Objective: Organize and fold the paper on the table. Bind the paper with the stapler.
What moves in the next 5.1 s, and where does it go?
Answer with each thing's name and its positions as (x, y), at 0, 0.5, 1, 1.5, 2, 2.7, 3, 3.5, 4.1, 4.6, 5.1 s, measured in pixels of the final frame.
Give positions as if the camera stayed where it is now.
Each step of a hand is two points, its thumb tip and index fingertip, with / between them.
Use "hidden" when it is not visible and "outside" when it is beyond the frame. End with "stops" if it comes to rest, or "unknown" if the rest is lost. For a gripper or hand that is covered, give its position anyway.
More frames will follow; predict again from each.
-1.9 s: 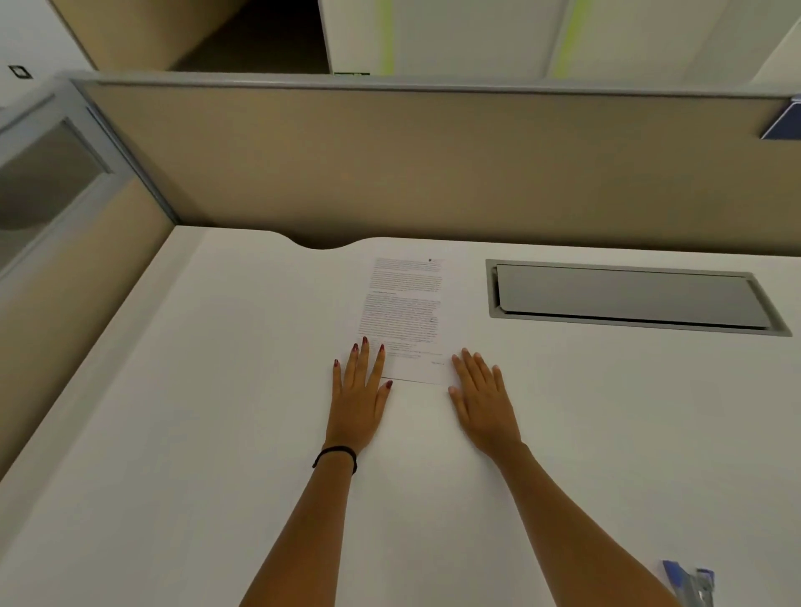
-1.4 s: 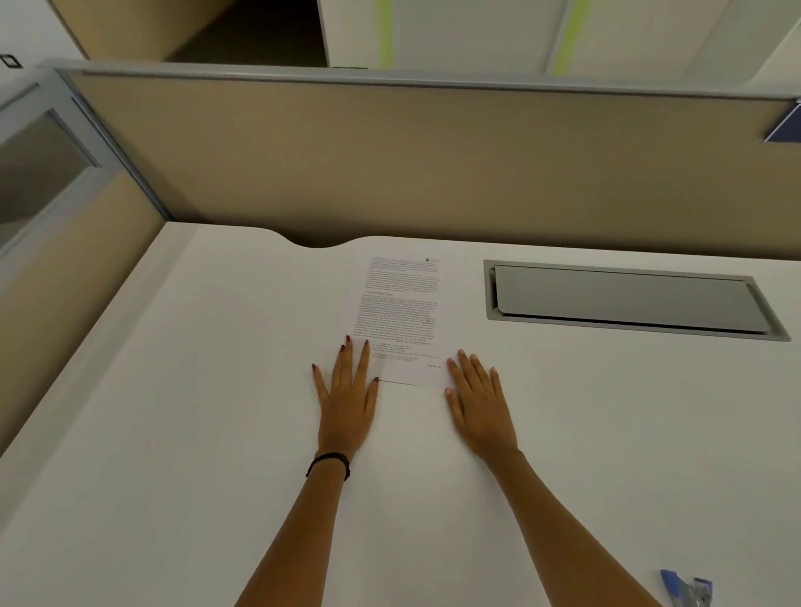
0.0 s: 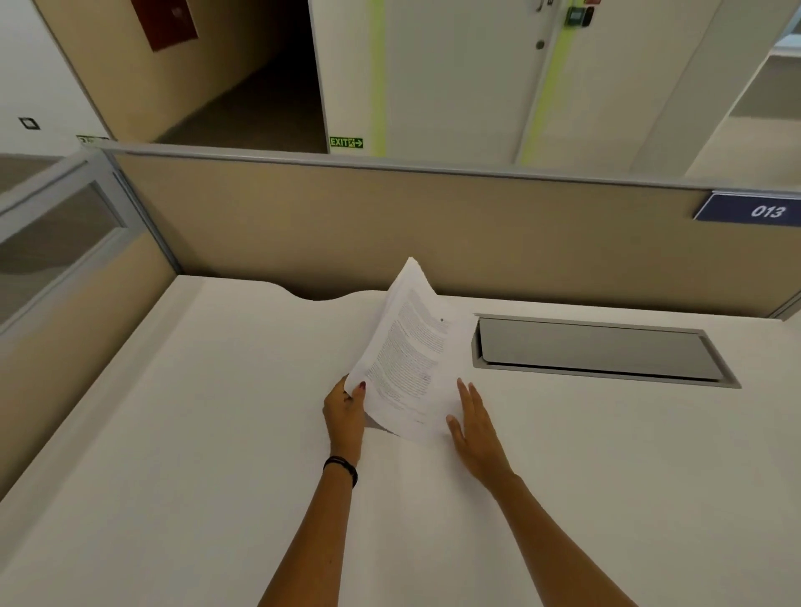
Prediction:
stack of printed white paper: (411, 357) (444, 370) (495, 390) (564, 570) (542, 597) (541, 583) (541, 583) (541, 583) (521, 555) stops
left hand: (365, 385)/(363, 373) (373, 373)/(374, 354) (369, 391)/(365, 375) (389, 519)/(398, 498) outside outside outside outside outside outside outside
right hand: (449, 413)/(460, 379) (498, 332)/(548, 279) (602, 337)/(603, 338) (525, 579)/(511, 551) outside outside outside outside outside outside outside

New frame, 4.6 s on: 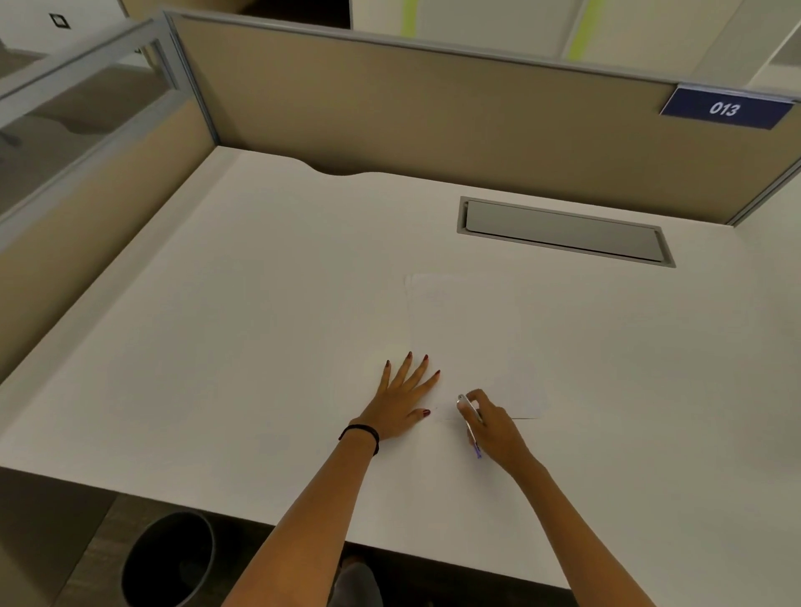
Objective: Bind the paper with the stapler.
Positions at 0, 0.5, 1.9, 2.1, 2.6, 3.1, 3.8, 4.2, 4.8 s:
silver and blue stapler: (471, 423) (449, 408) (445, 415) (441, 412) (437, 411) (437, 407) (441, 409) (439, 407) (460, 430)
right hand: (459, 400)/(463, 406) (444, 405)/(451, 406) (445, 410)/(448, 409) (443, 409)/(444, 405) (440, 415)/(440, 411) (440, 414)/(440, 414) (440, 404)/(446, 413) (439, 404)/(443, 414) (454, 394)/(457, 413)

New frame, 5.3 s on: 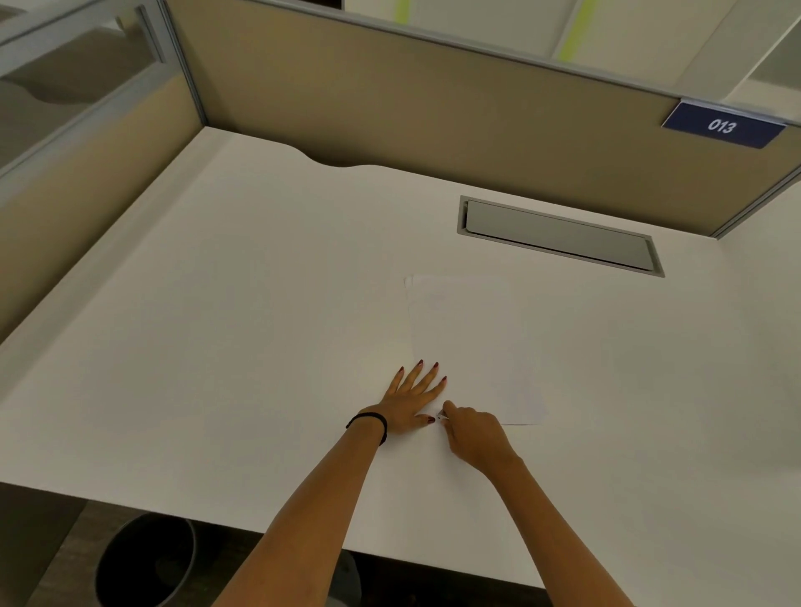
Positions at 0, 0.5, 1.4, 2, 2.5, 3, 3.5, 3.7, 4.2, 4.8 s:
right hand: (446, 415)/(447, 411) (444, 418)/(443, 412) (449, 413)/(449, 411) (459, 433)/(454, 430) (456, 444)/(451, 432) (457, 433)/(453, 425) (447, 409)/(446, 403) (443, 411)/(443, 406) (447, 420)/(442, 417) (444, 421)/(441, 408)

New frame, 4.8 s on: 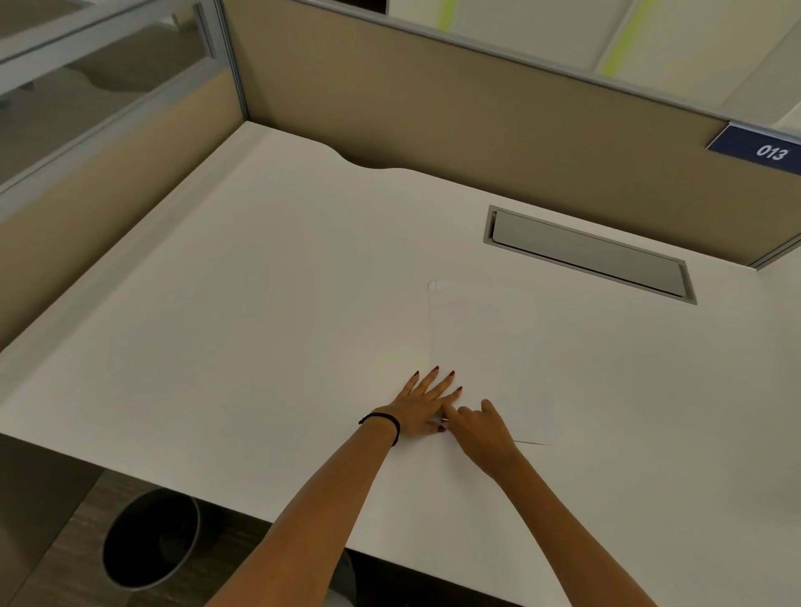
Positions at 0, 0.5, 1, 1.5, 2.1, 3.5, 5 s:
silver and blue stapler: (446, 419) (453, 424) (448, 422) (447, 421) (471, 410) (465, 421) (598, 452)
right hand: (455, 430)/(453, 416) (459, 429)/(459, 427) (463, 462)/(458, 443) (471, 454)/(461, 436) (478, 443)/(464, 434) (464, 419)/(467, 420) (596, 446)/(600, 442)

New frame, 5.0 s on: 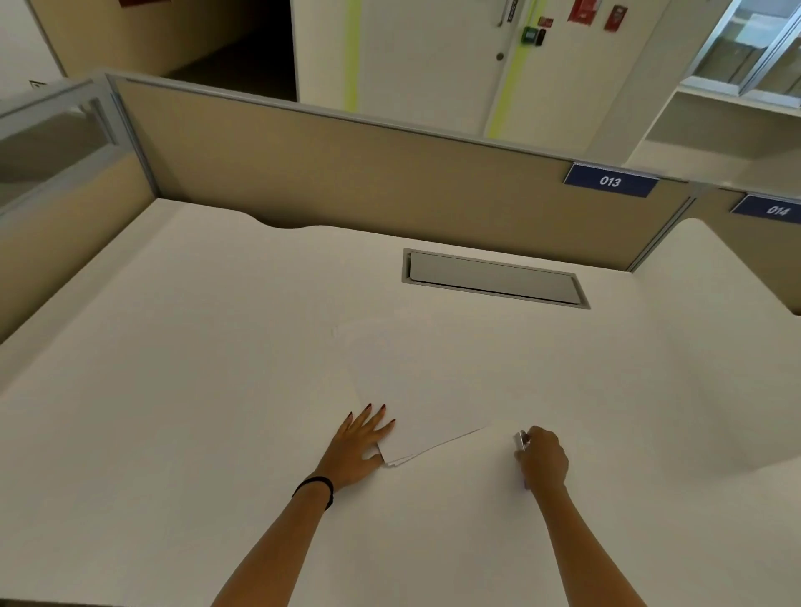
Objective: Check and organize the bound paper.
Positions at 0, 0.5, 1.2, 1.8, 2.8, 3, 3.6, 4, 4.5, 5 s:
stack of printed white paper: (413, 382) (406, 360) (429, 335) (425, 316) (414, 318) (408, 317) (411, 313) (409, 319) (353, 326) (73, 380)
left hand: (387, 450)/(392, 414) (410, 403)/(418, 400) (417, 311)/(427, 306) (429, 277)/(421, 270) (424, 251)/(419, 257) (422, 268)/(417, 263) (419, 246)/(418, 254) (415, 248)/(410, 259) (281, 283)/(276, 292) outside
right hand: (523, 451)/(527, 447) (494, 391)/(489, 382) (446, 309)/(452, 300) (426, 278)/(435, 269) (424, 256)/(428, 260) (434, 259)/(431, 265) (424, 252)/(428, 256) (429, 248)/(432, 255) (370, 340)/(369, 347) (228, 508)/(221, 526)

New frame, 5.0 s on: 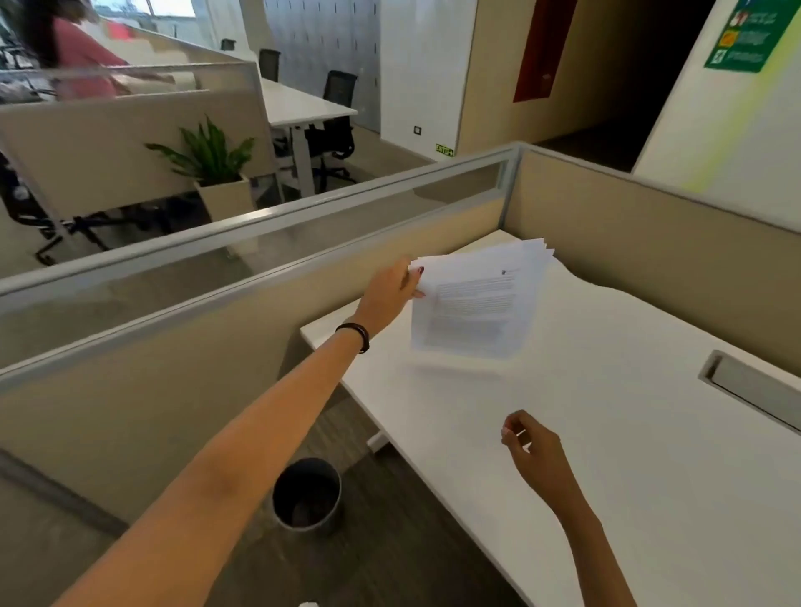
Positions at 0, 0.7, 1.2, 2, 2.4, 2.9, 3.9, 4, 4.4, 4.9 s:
stack of printed white paper: (476, 303) (375, 259) (386, 261) (619, 352) (711, 399) (752, 387) (729, 409) (740, 404) (734, 413) (722, 425)
left hand: (418, 268)/(416, 275) (331, 243)/(326, 248) (344, 240)/(342, 247) (593, 275)/(588, 282) (688, 298)/(680, 298) (732, 339)/(735, 324) (716, 363)/(718, 355) (724, 357)/(726, 348) (727, 358)/(728, 354) (699, 326)/(702, 345)
right hand: (505, 431)/(503, 435) (298, 395)/(294, 401) (309, 370)/(305, 366) (654, 398)/(706, 404) (778, 415)/outside outside (771, 424)/(791, 416) (782, 419)/outside (775, 421)/(796, 405) (788, 419)/(793, 411)

